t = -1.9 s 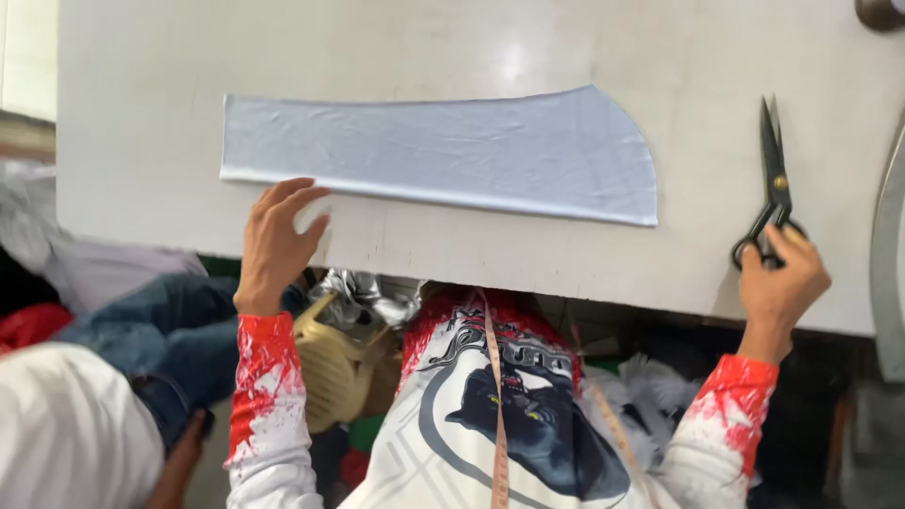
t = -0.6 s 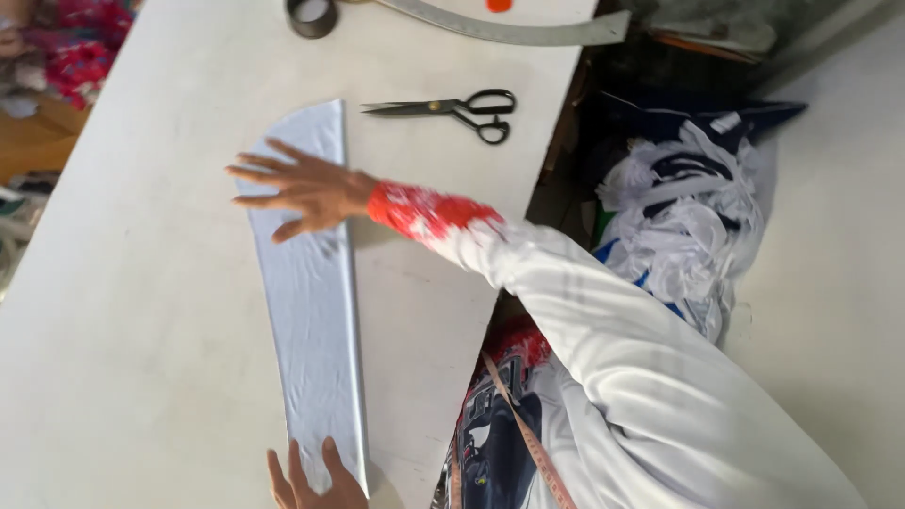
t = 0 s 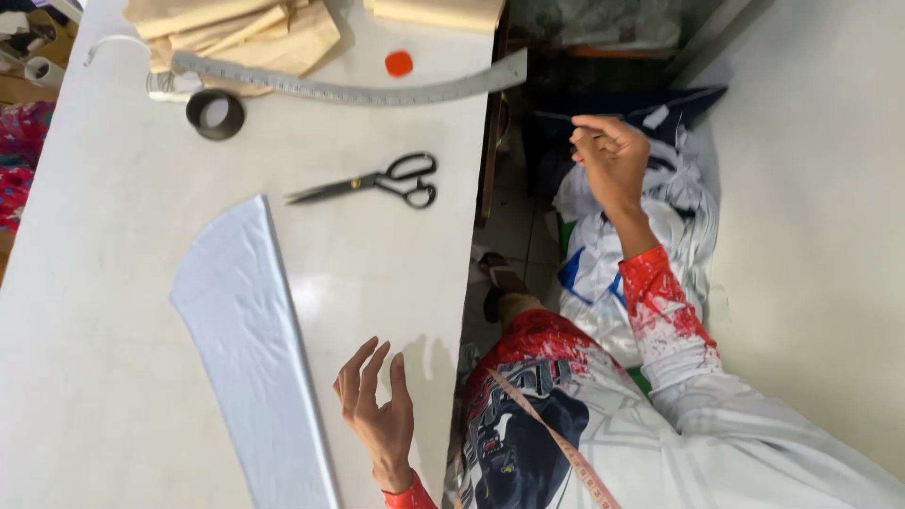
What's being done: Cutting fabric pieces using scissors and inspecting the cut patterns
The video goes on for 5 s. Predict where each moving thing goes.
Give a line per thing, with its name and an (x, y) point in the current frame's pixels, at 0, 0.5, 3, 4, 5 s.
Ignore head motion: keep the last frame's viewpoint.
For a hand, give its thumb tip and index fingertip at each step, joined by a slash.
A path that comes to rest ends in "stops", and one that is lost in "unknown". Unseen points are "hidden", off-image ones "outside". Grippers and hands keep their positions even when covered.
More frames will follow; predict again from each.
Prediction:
black tailor's scissors: (365, 182) (355, 183) (305, 80) stops
pale blue-grey sleeve piece: (257, 368) (257, 368) (257, 368) (405, 309) (135, 347)
light blue sleeve piece with blue edge: hidden hidden (211, 221) (309, 258) (294, 258)
left hand: (398, 357)/(389, 347) (284, 347)/(257, 359) (62, 462)/(63, 457) (296, 483)/(251, 505) (158, 487)/(148, 503)
right hand: (577, 131)/(573, 122) (400, 237)/(371, 229) unknown

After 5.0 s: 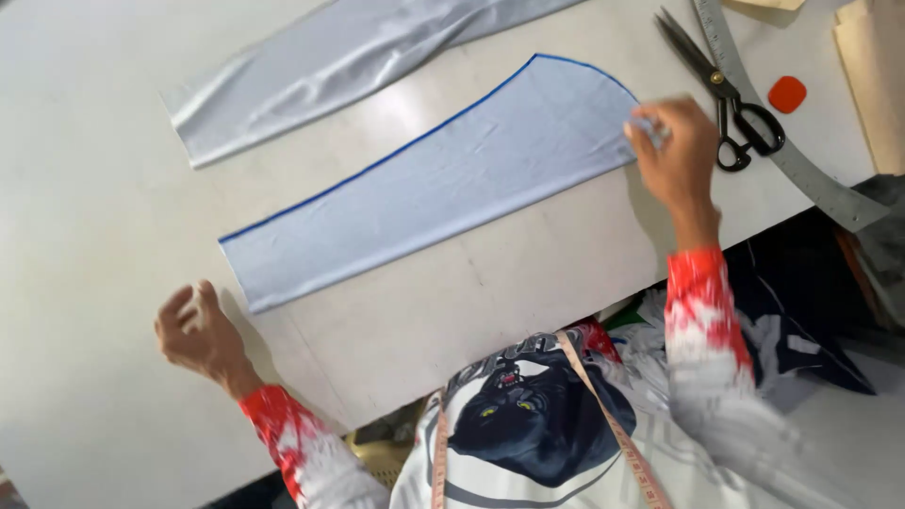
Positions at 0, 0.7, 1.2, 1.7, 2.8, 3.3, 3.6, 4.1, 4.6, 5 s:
light blue sleeve piece with blue edge: (452, 184) (466, 204) (468, 196) (511, 241) (459, 277) stops
light blue sleeve piece with blue edge: hidden hidden hidden hidden hidden hidden outside (848, 173) outside (889, 248)
left hand: (209, 279)/(193, 285) (249, 302)/(235, 305) (227, 306)/(204, 311) (311, 339)/(290, 351) (446, 291)/(431, 288) (566, 250)/(560, 238) outside/(862, 108) outside outside outside
right hand: (627, 119)/(634, 111) (661, 145)/(684, 138) (714, 123)/(735, 118) (690, 193)/(713, 190) unknown

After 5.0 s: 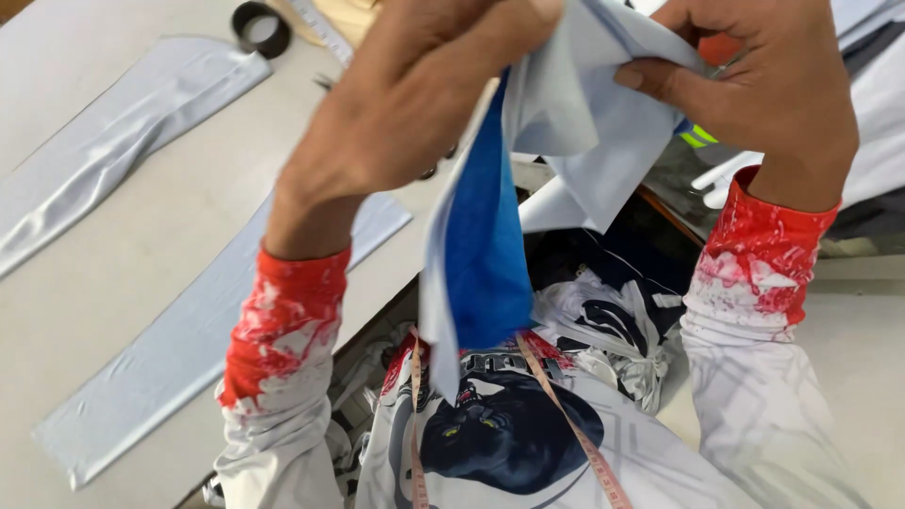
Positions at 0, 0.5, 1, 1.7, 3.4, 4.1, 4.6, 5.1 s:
light blue sleeve piece with blue edge: (523, 170) (328, 196) (219, 323) (193, 419) (272, 335) (243, 357) (264, 389) (275, 332)
left hand: (533, 9)/(556, 48) (58, 197)/outside outside outside (94, 475)/(85, 470) outside outside (98, 419)/(103, 432)
right hand: (625, 64)/(645, 42) (596, 65)/(612, 76) (406, 181)/(412, 148) (431, 299)/(436, 255) unknown

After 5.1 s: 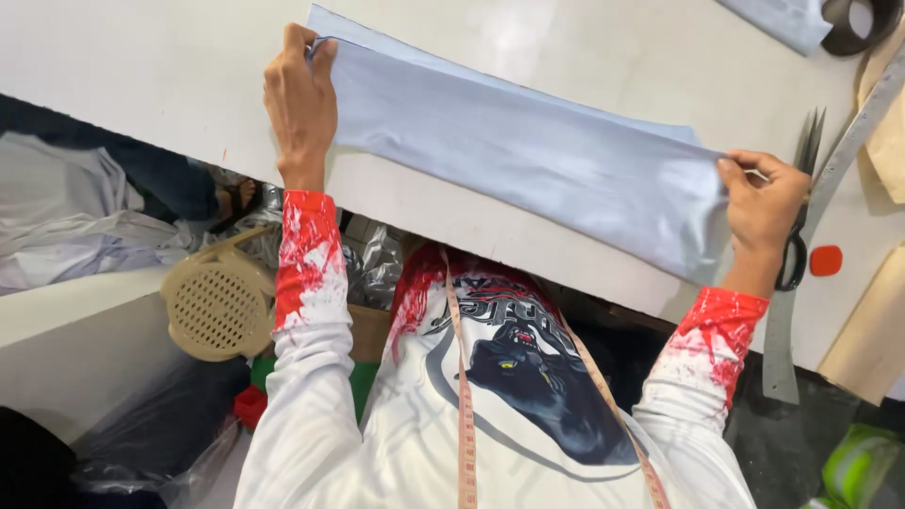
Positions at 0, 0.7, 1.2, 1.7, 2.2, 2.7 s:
light blue sleeve piece with blue edge: (523, 156) (528, 160) (548, 158) (555, 163) (539, 156) (554, 150)
left hand: (334, 45)/(318, 59) outside (313, 89)/(306, 35) (307, 89)/(304, 57) (312, 75)/(312, 38) (307, 86)/(296, 77)
right hand: (723, 165)/(727, 159) (707, 211)/(714, 202) (712, 299)/(726, 281) (751, 269)/(752, 268) (722, 286)/(721, 279) (710, 297)/(718, 281)

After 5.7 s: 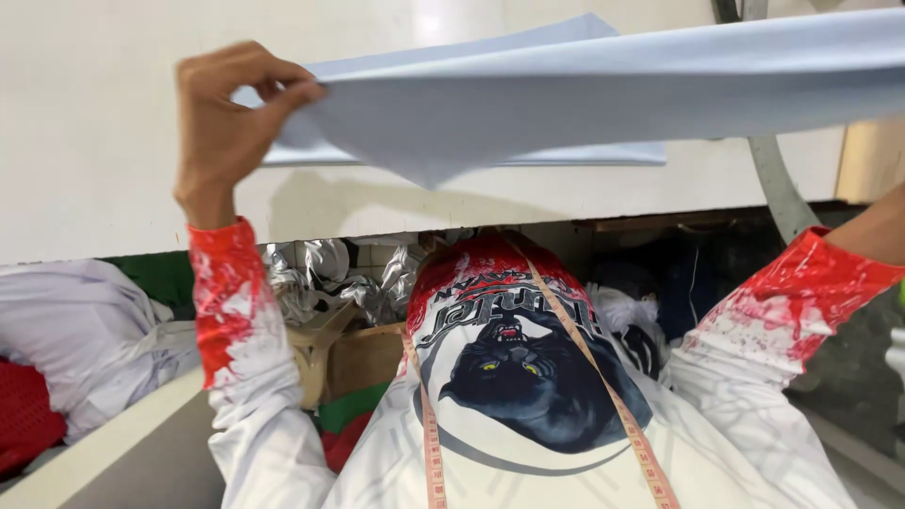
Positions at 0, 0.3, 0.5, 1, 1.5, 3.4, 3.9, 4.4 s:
light blue sleeve piece with blue edge: (566, 99) (511, 142) (482, 158) (464, 162) (446, 151) (493, 351) (457, 303) (500, 151)
left hand: (325, 83)/(316, 79) (248, 118)/(242, 120) (303, 182)/(301, 178) (311, 94)/(309, 87) (363, 65)/(361, 64) (690, 431)/(707, 390) (636, 333)/(635, 292) (445, 183)/(424, 175)

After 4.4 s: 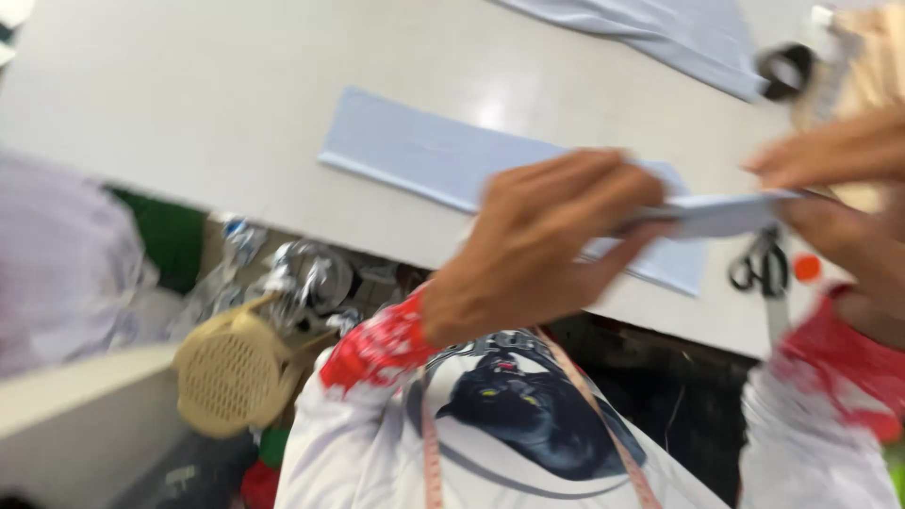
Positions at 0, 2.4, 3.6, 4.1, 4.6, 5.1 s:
light blue sleeve piece with blue edge: (707, 216) (562, 172) (556, 216) (598, 252) (539, 204) (534, 197)
left hand: (671, 222)/(659, 212) (356, 126)/(353, 108) (356, 114)/(357, 123) (403, 153)/(395, 158) (360, 111)/(358, 117) (360, 111)/(355, 119)

